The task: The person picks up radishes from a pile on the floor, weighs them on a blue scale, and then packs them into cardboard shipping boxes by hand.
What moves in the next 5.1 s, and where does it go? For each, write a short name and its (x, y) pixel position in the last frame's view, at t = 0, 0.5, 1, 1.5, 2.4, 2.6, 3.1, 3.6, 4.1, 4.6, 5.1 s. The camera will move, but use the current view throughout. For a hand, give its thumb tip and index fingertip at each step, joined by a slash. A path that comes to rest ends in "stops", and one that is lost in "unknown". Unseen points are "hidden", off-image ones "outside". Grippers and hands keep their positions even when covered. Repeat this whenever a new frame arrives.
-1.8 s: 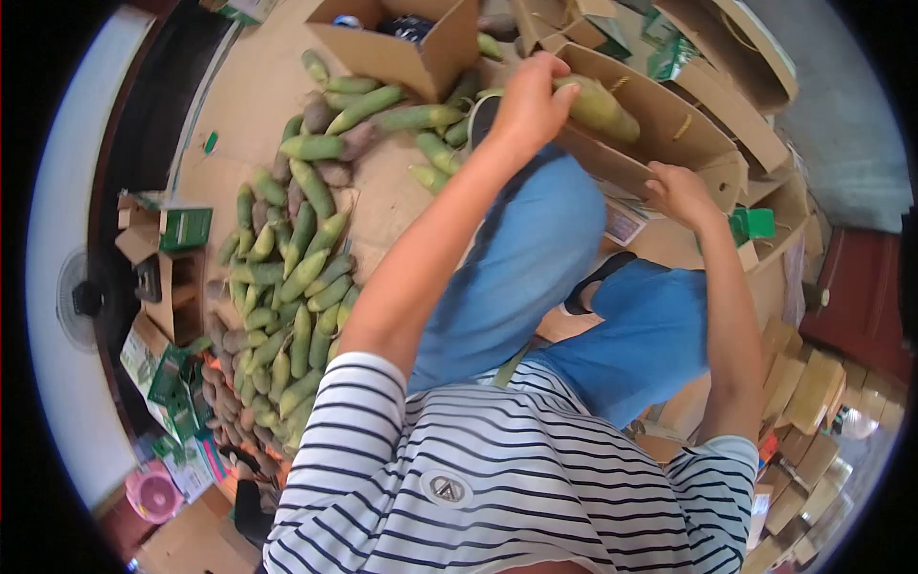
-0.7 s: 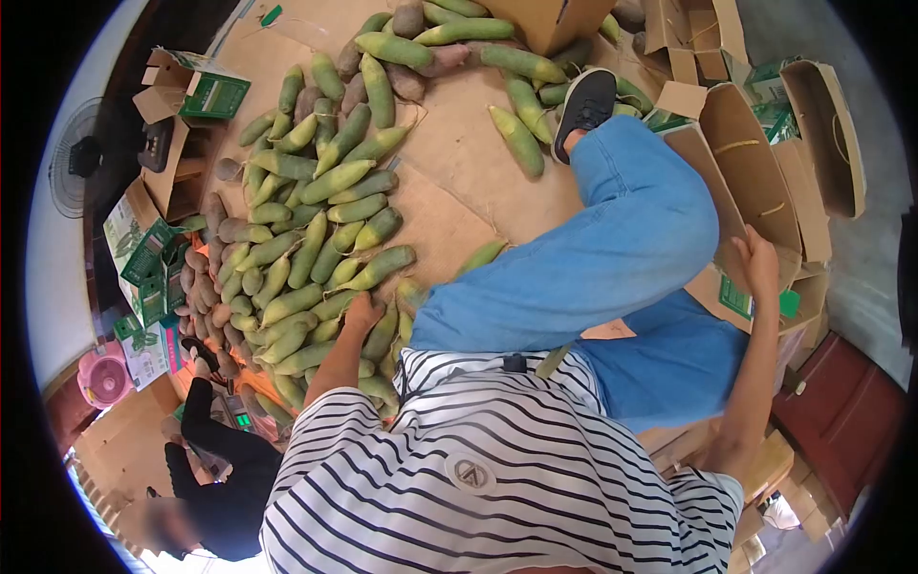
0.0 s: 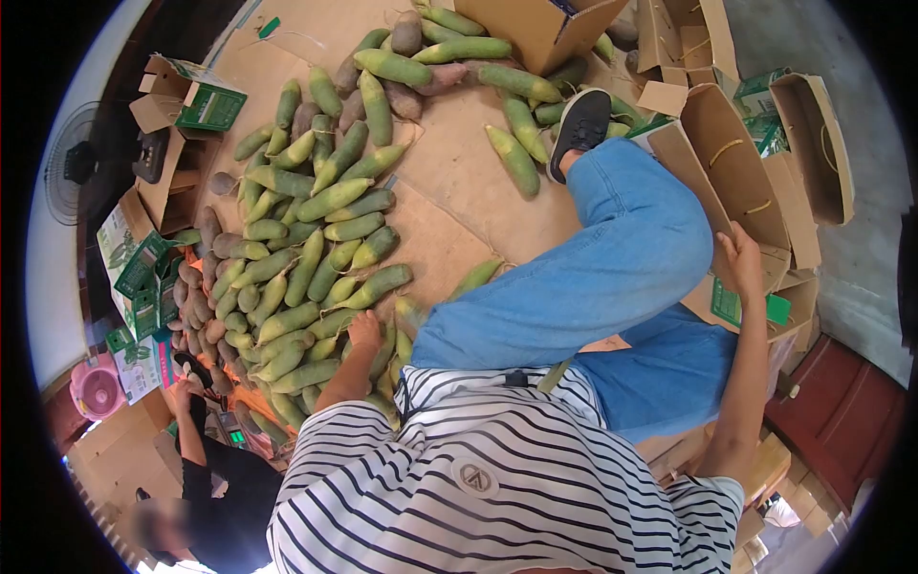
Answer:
green radish: hidden (395, 254) (771, 151) hidden hidden hidden hidden hidden hidden hidden hidden
green radish: hidden hidden hidden hidden (287, 343) (332, 322) (460, 165) (469, 133) stops
green radish: hidden hidden hidden hidden (376, 348) (376, 348) (376, 348) (390, 317) (480, 135) (493, 158) (493, 158)
green radish: hidden hidden hidden hidden (401, 351) (401, 351) (401, 351) (401, 351) (401, 351) (406, 348) (411, 278)
left hand: (380, 337)/(369, 320) (412, 265)/(397, 238) (747, 145)/(739, 89) (426, 289)/(415, 276) (300, 363)/(288, 347) (332, 341)/(315, 326) (377, 294)/(361, 283) (402, 338)/(382, 324) (401, 322)/(387, 311) (423, 363)/(401, 361) (424, 289)/(409, 276)

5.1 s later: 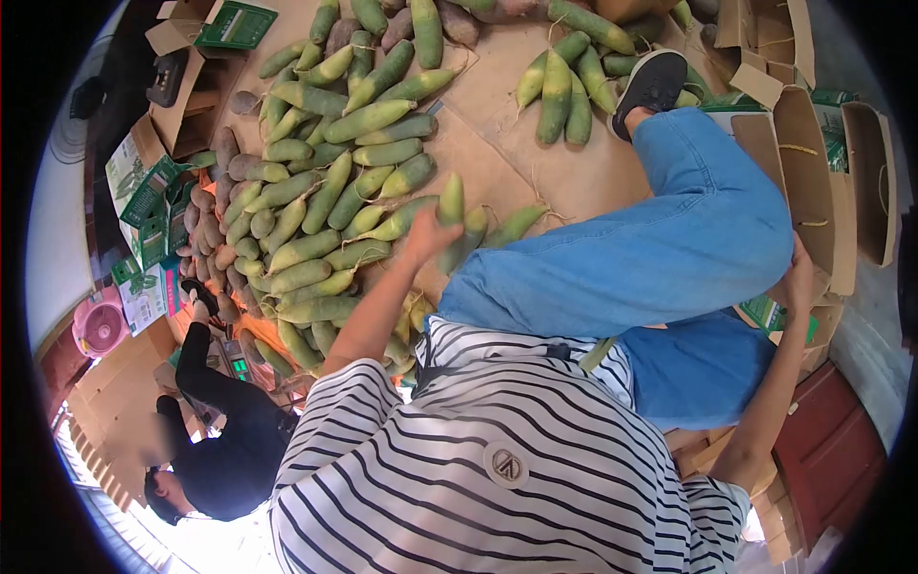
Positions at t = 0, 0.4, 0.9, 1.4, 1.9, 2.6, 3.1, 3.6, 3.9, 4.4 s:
green radish: (450, 215) (478, 61) stops
grey-green radish: (472, 232) (472, 232) (479, 212) (514, 139) stops
large green radish: hidden hidden hidden (424, 321) (427, 313) (431, 298) (502, 99) (492, 100) stops
long green radish: hidden hidden hidden hidden hidden hidden hidden hidden (412, 319) (428, 289)
left hand: (460, 229)/(445, 212) (433, 276)/(416, 267) (481, 226)/(472, 205) (423, 294)/(403, 280) (433, 300)/(406, 294) (441, 288)/(422, 281) (455, 86)/(438, 68) (422, 335)/(416, 317) (414, 358)/(418, 341) (429, 268)/(422, 249)

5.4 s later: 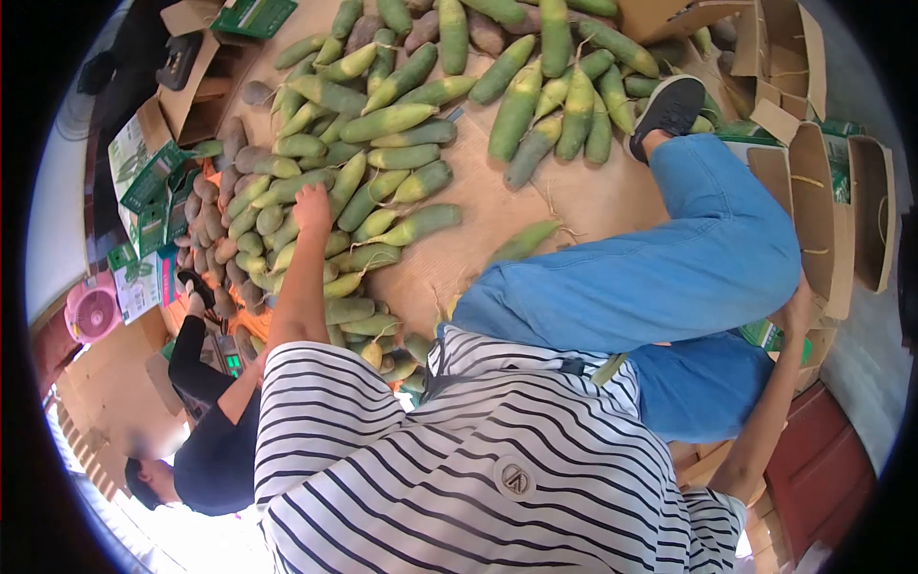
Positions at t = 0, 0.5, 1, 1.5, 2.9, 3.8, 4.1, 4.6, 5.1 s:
green radish: (297, 187) (293, 188) (346, 222) (614, 107) hidden hidden hidden hidden hidden
green radish with long root: (422, 224) (422, 224) (422, 224) (422, 224) (429, 226) (526, 106) (641, 29) (833, 207) (765, 206)
left hand: (321, 202)/(319, 191) (314, 206)/(316, 194) (396, 239)/(403, 229) (633, 92)/(638, 85) (416, 247)/(415, 219) (602, 160)/(584, 137) (793, 160)/(781, 118) unknown
right hand: (784, 273)/(784, 256) (785, 267)/(790, 257) (785, 265)/(791, 253) (787, 273)/(793, 262) (781, 268)/(787, 254) (786, 272)/(792, 265) (786, 275)/(791, 270) stops

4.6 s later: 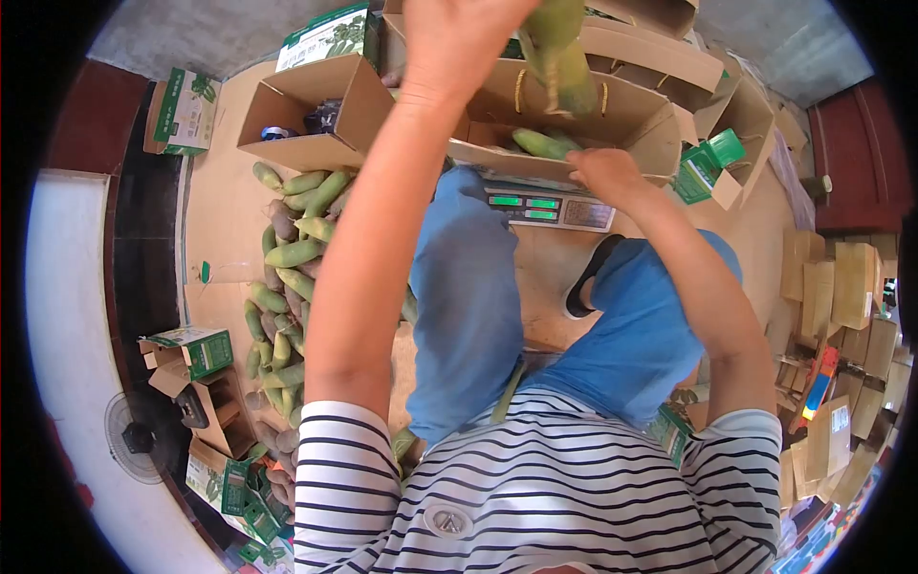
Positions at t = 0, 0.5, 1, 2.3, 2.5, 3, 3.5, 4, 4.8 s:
large green radish: (355, 300) (355, 300) (355, 300) (394, 140) (497, 94) (525, 103) stops
green radish with long root: (559, 55) (568, 124) stops
left hand: outside (483, 108)/(451, 74) (386, 326)/(365, 326) (374, 219)/(369, 197) (452, 134)/(422, 105) (460, 204)/(444, 172) (582, 112)/(567, 88) (542, 153)/(535, 127) (544, 167)/(538, 147)
right hand: (575, 176)/(580, 170) (580, 172)/(584, 164) (571, 165)/(575, 156) (580, 168)/(584, 163) (580, 168)/(584, 165) (579, 168)/(585, 160) (574, 158)/(581, 141) (562, 165)/(566, 158) (566, 175)/(563, 171)

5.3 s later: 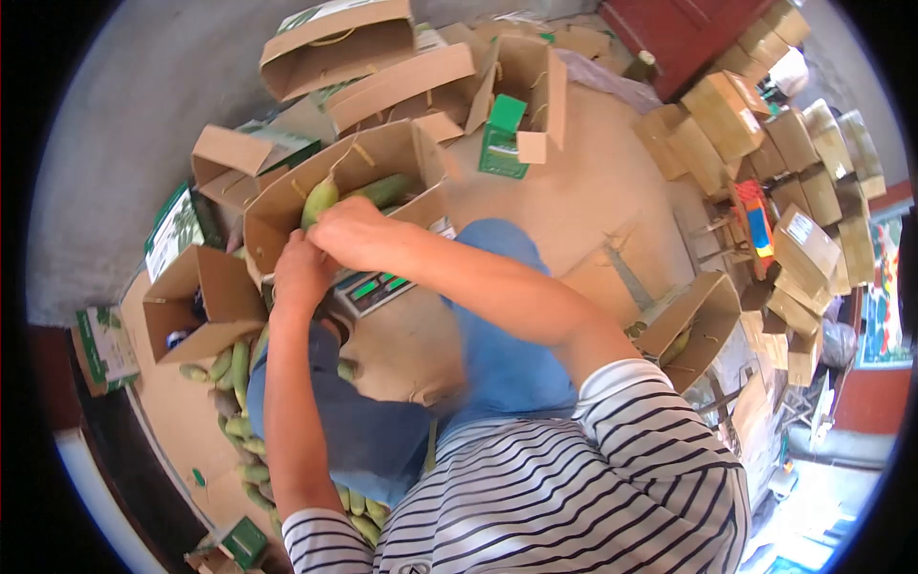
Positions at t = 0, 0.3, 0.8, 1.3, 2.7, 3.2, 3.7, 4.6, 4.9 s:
cardboard box with yellow rope handles: (344, 201) (343, 215) (342, 217) (387, 205) (661, 265) stops
cardboard box with yellow rope handles: (519, 100) (519, 100) (519, 100) (519, 100) (519, 100) (520, 100) (527, 120) (550, 177) (566, 217)
left hand: (332, 251)/(322, 238) (323, 260)/(312, 246) (325, 268)/(319, 259) (362, 251)/(360, 245) (402, 238)/(393, 231) (398, 241)/(388, 236) stops
right hand: (336, 245)/(334, 241) (333, 152)/(330, 151) (363, 141)/(363, 140) (430, 152)/(434, 147) (552, 167)/(551, 161) (510, 136)/(509, 120) (543, 169)/(532, 149) (570, 254)/(569, 252) (614, 275)/(615, 272)

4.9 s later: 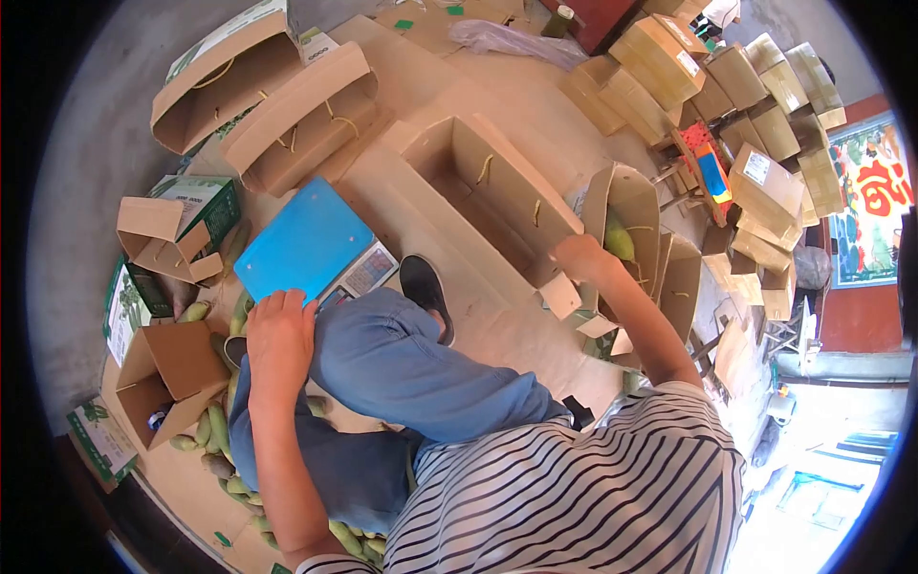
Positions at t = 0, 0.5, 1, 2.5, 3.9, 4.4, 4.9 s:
cardboard box with yellow rope handles: (495, 208) (489, 212) (284, 213) (259, 266) (271, 254) stops
green radish: hidden hidden hidden (261, 429) (261, 429) (274, 430) (265, 453)
left hand: (310, 306)/(299, 305) (304, 314)/(291, 311) (306, 312)/(295, 306) (296, 322)/(290, 307) (278, 438)/(271, 431) (326, 470)/(313, 468) (288, 475)/(284, 474)
right hand: (559, 264)/(559, 260) (467, 229)/(472, 217) (319, 256)/(312, 245) unknown

